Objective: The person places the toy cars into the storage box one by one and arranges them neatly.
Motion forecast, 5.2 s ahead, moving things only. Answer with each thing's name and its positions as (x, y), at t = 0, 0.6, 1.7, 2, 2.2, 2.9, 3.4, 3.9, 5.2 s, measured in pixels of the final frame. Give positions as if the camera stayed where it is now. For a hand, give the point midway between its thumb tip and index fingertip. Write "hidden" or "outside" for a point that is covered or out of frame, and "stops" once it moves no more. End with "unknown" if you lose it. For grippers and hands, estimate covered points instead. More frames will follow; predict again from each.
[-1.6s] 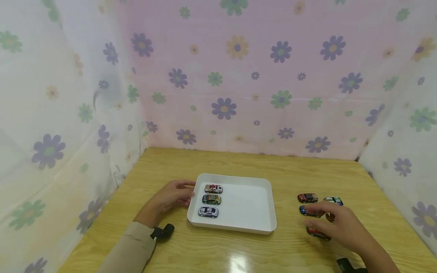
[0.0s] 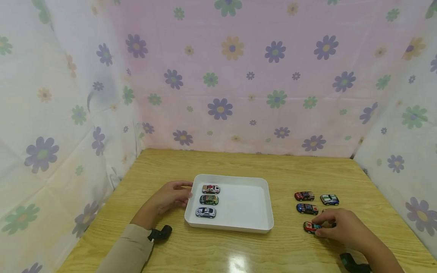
orange-red toy car: (315, 228) (314, 223) (306, 206) (296, 202) (287, 198) (268, 188) (254, 187) (241, 192) (233, 214)
right hand: (309, 228) (308, 223) (301, 205) (291, 201) (283, 198) (264, 188) (248, 186) (237, 193) (228, 215)

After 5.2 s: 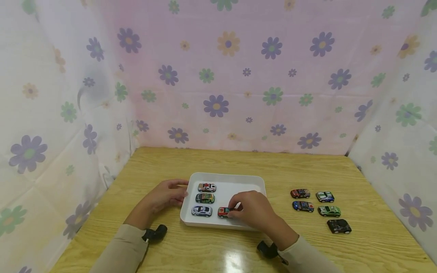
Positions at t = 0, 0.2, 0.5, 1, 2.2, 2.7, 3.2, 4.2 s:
right hand: (224, 213) (224, 214) (224, 214) (224, 215) (248, 193) (271, 189) (293, 191) (303, 200)

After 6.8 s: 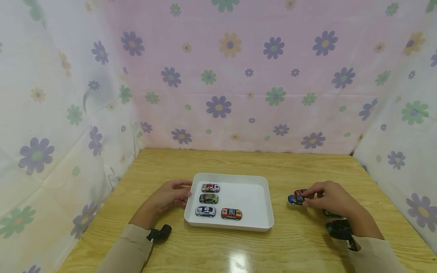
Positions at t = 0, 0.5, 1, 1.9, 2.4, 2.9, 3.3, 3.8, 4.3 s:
blue toy car: (298, 199) (290, 197) (284, 194) (259, 187) (246, 188) (236, 192) (232, 196) (232, 200) (231, 201)
right hand: (297, 199) (290, 198) (283, 195) (257, 189) (244, 189) (233, 192) (230, 196) (229, 200) (229, 202)

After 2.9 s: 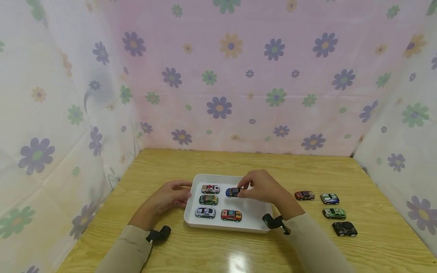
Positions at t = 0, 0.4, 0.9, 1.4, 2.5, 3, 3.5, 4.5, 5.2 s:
blue toy car: (236, 193) (232, 198) (232, 201) stops
right hand: (233, 193) (229, 197) (229, 201) (229, 203) (238, 192) (256, 189) (276, 191) (307, 188) (304, 195)

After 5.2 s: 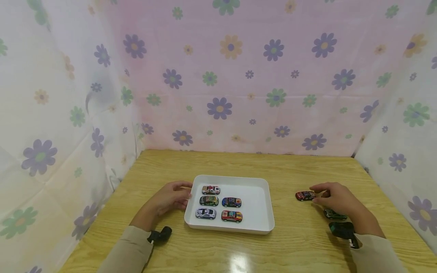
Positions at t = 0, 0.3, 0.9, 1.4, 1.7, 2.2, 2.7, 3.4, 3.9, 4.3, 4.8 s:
red and black toy car: (305, 196) (305, 196) (305, 196) (305, 195) (304, 192) (298, 189) (290, 189) (275, 183) (264, 181) (254, 181) (245, 183)
right hand: (305, 195) (305, 196) (306, 197) (307, 196) (305, 193) (298, 190) (291, 190) (276, 184) (265, 181) (256, 181) (245, 183)

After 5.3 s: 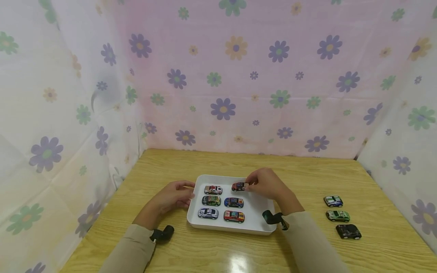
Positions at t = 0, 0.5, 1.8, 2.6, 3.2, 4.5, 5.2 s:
right hand: (241, 187) (237, 189) (235, 191) (235, 191) (237, 190) (273, 191) (311, 182)

